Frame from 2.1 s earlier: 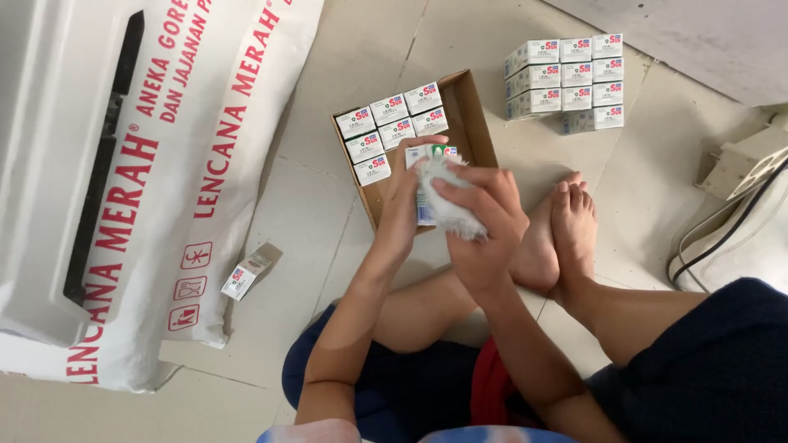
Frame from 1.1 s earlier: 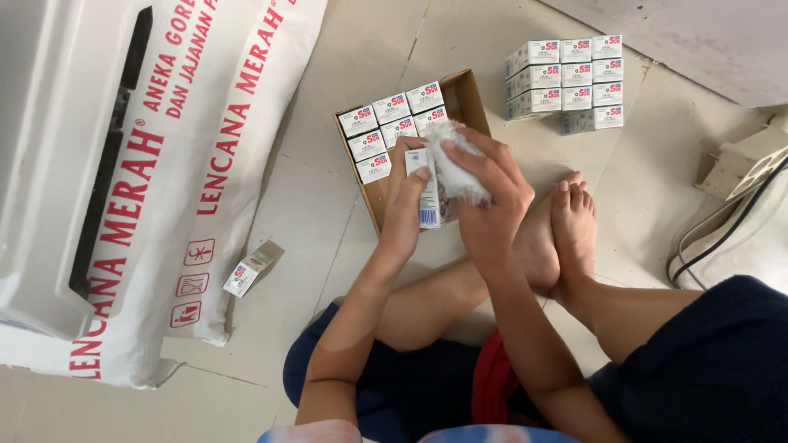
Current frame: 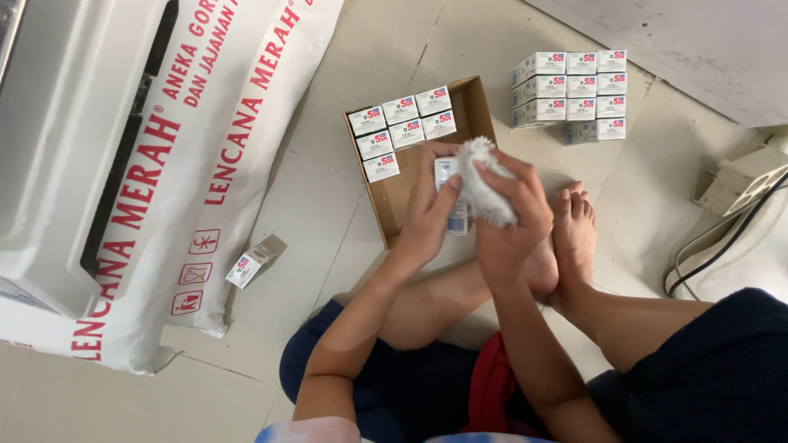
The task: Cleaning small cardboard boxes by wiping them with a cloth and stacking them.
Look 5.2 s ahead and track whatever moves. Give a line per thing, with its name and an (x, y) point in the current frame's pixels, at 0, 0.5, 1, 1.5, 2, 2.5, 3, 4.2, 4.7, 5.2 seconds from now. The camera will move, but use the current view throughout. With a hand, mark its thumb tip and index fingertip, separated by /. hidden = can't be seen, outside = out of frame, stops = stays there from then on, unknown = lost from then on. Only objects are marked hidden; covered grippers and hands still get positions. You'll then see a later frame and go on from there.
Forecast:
small green and white carton: (453, 197) (457, 194) (449, 182) (443, 192) (459, 194) (459, 164) (445, 247) (577, 324) (561, 298) (480, 208)
fluffy white cloth: (484, 182) (493, 185) (463, 204) (477, 181) (498, 185) (463, 204) (513, 329) outside outside (556, 299)
left hand: (457, 171)/(463, 151) (454, 183)/(468, 155) (436, 152)/(463, 141) (439, 154)/(460, 146) (455, 162)/(462, 143) (430, 143)/(449, 139) (405, 230)/(441, 209) (545, 299)/(585, 278) (515, 295)/(564, 267) (444, 182)/(485, 181)
right hand: (472, 173)/(477, 170) (486, 175)/(484, 175) (455, 194)/(451, 190) (466, 175)/(466, 170) (492, 173)/(488, 170) (453, 193)/(445, 190) (500, 350)/(483, 351) outside outside/(639, 437) (555, 333)/(526, 321)

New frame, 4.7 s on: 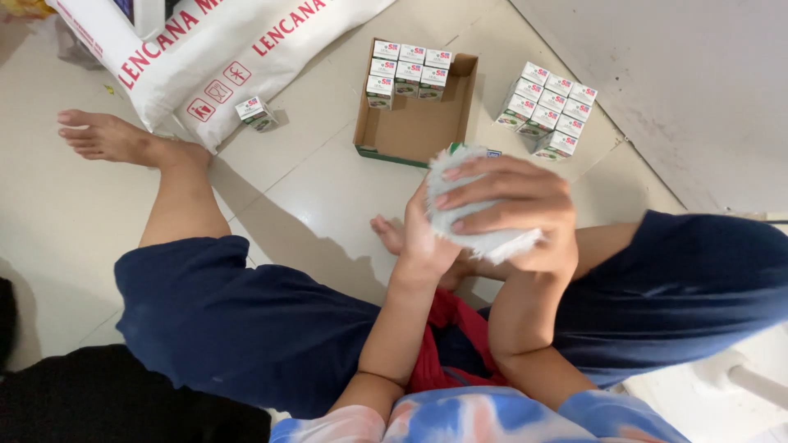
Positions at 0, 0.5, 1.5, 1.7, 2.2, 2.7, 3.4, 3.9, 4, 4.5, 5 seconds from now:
small green and white carton: (468, 185) (448, 127) (484, 88) (401, 131) (365, 106) (388, 126) (404, 120) (422, 123) (420, 121) stops
fluffy white cloth: (478, 207) (450, 132) (517, 94) (443, 145) (399, 104) (399, 131) (414, 118) (413, 145) (426, 157) (445, 139) (459, 118)
left hand: (434, 165)/(479, 155) (429, 92)/(461, 107) (482, 21)/(496, 68) (393, 81)/(427, 117) (364, 42)/(399, 89) (376, 76)/(404, 127) (391, 82)/(418, 132) (398, 82)/(422, 129) (406, 67)/(433, 122) (411, 65)/(432, 127) (412, 60)/(434, 123)
right hand: (509, 257)/(456, 231) (436, 149)/(423, 149) (503, 144)/(499, 109) (428, 171)/(419, 172) (386, 113)/(376, 94) (379, 148)/(378, 128) (399, 135)/(396, 126) (401, 175)/(394, 156) (414, 180)/(412, 175) (437, 162)/(431, 158) (440, 140)/(443, 131)

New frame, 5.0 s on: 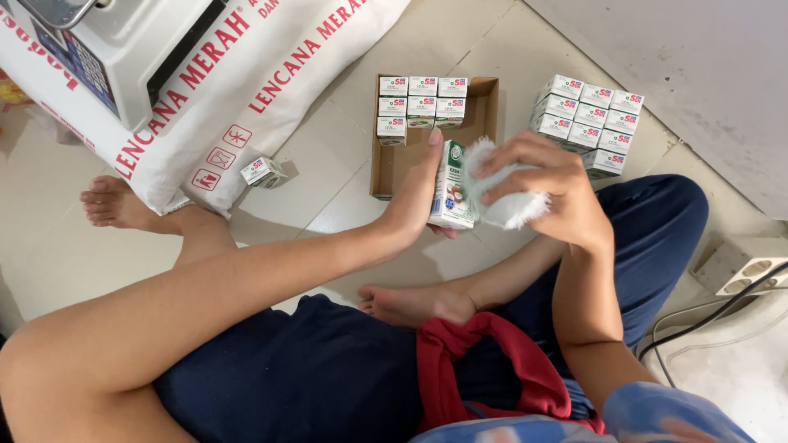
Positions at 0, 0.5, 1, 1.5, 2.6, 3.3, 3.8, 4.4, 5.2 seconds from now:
small green and white carton: (454, 185) (462, 184) (460, 187) (461, 192) (469, 187) (460, 201) (459, 199) (457, 197) (449, 178)
fluffy white cloth: (502, 187) (507, 184) (499, 177) (493, 181) (477, 236) (492, 203) (493, 182) (498, 188) (505, 178)
left hand: (440, 127)/(470, 185) (451, 127)/(481, 188) (450, 132)/(478, 186) (455, 140)/(475, 199) (446, 143)/(480, 200) (443, 130)/(489, 195) (438, 124)/(485, 191) (443, 134)/(494, 187) (435, 130)/(481, 158)
right hand: (483, 213)/(485, 203) (486, 200)/(496, 196) (480, 195)/(484, 185) (470, 198)/(476, 191) (489, 280)/(462, 242) (493, 239)/(475, 213) (483, 209)/(477, 186) (473, 207)/(477, 190) (486, 193)/(486, 180)

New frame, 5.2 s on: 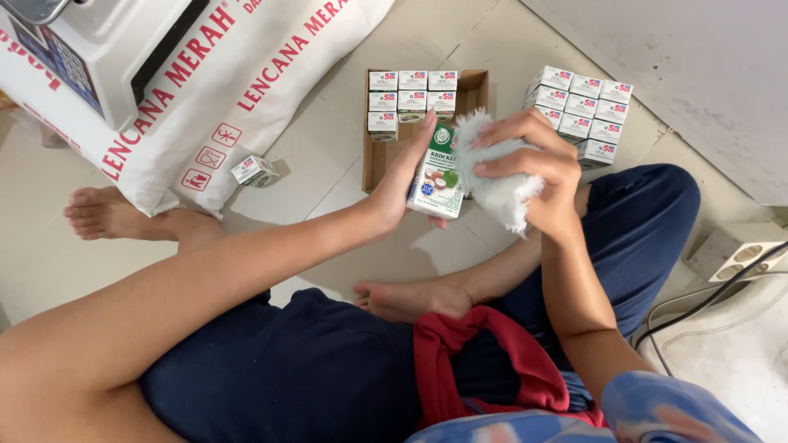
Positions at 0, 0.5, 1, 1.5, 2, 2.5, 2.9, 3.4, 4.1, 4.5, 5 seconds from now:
small green and white carton: (441, 172) (441, 172) (452, 158) (421, 154) (420, 157) (423, 162) (422, 163) (423, 166) (420, 157) (434, 163) (429, 161)
fluffy white cloth: (496, 171) (496, 173) (518, 163) (461, 159) (454, 177) (455, 155) (448, 162) (461, 156) (454, 152) (471, 158) (464, 181)
left hand: (425, 124)/(473, 152) (450, 135)/(470, 158) (451, 124)/(467, 147) (415, 111)/(434, 100) (401, 113)/(449, 111) (421, 87)/(449, 110) (412, 109)/(439, 129) (406, 105)/(433, 137) (395, 105)/(422, 125) (419, 115)/(451, 147) (417, 111)/(437, 146)
right hand: (478, 186)/(477, 173) (472, 182)/(475, 172) (496, 178)/(497, 154) (439, 176)/(441, 147) (439, 245)/(427, 172) (461, 171)/(475, 131) (461, 170)/(444, 132) (483, 159)/(451, 141) (467, 158)/(448, 139) (469, 152)/(461, 149) (456, 169)/(445, 171)

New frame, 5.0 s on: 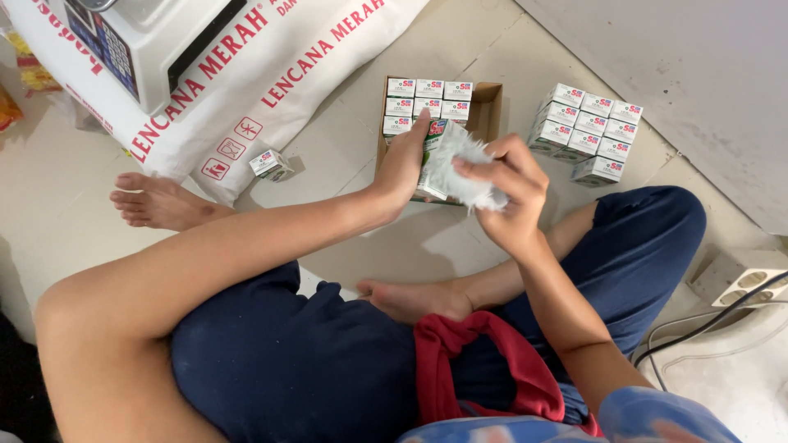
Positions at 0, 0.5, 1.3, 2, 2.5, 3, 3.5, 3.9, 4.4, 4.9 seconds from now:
small green and white carton: (441, 159) (437, 151) (452, 166) (451, 163) (449, 161) (440, 173) (442, 172) (438, 171) (435, 170) (431, 177)
fluffy white cloth: (473, 177) (465, 187) (473, 206) (476, 191) (461, 208) (468, 179) (488, 155) (481, 153) (476, 153) (462, 156)
left hand: (433, 109)/(449, 146) (435, 97)/(454, 127) (440, 124)/(447, 167) (441, 124)/(453, 162) (437, 121)/(450, 156) (432, 132)/(438, 164) (436, 129)/(442, 172) (428, 127)/(436, 166) (426, 126)/(443, 159) (425, 129)/(442, 168)
right hand: (466, 166)/(456, 166) (453, 180)/(444, 184) (461, 202)/(454, 203) (460, 187)/(465, 182) (447, 206)/(451, 203) (454, 176)/(461, 172) (478, 145)/(483, 147) (472, 146)/(480, 150) (473, 156)/(476, 148) (473, 165)/(463, 146)

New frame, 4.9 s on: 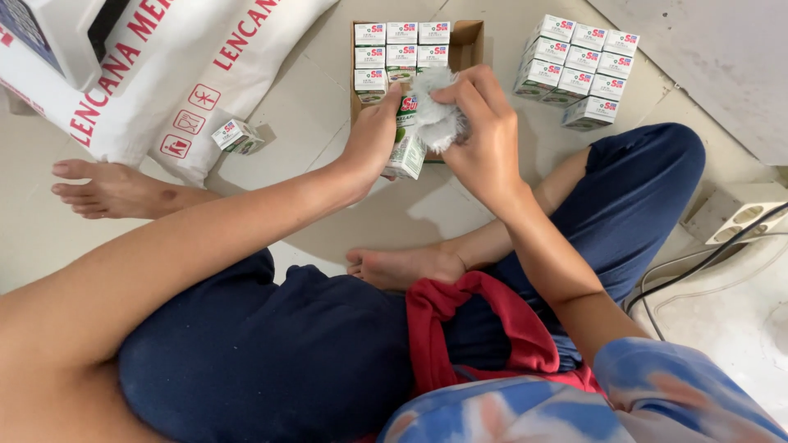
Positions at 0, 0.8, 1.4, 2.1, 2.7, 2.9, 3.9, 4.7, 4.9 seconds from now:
small green and white carton: (408, 137) (407, 127) (407, 131) (410, 123) (411, 133) (414, 130) (433, 114) (432, 121) (432, 123)
fluffy white cloth: (438, 111) (445, 111) (426, 164) (422, 165) (435, 112) (424, 152) (455, 122) (452, 135) (451, 135)
left hand: (395, 83)/(418, 126) (391, 78)/(422, 109) (393, 88)/(403, 120) (393, 81)/(407, 113) (410, 81)/(421, 110) (395, 80)/(413, 108) (422, 61)/(427, 95) (425, 73)/(432, 111) (420, 72)/(429, 104)
right hand: (452, 119)/(438, 98) (449, 121)/(447, 99) (422, 164)/(414, 156) (425, 174)/(406, 148) (450, 132)/(428, 110) (449, 162)/(413, 145) (481, 141)/(449, 115) (475, 151)/(445, 130) (476, 148)/(448, 128)

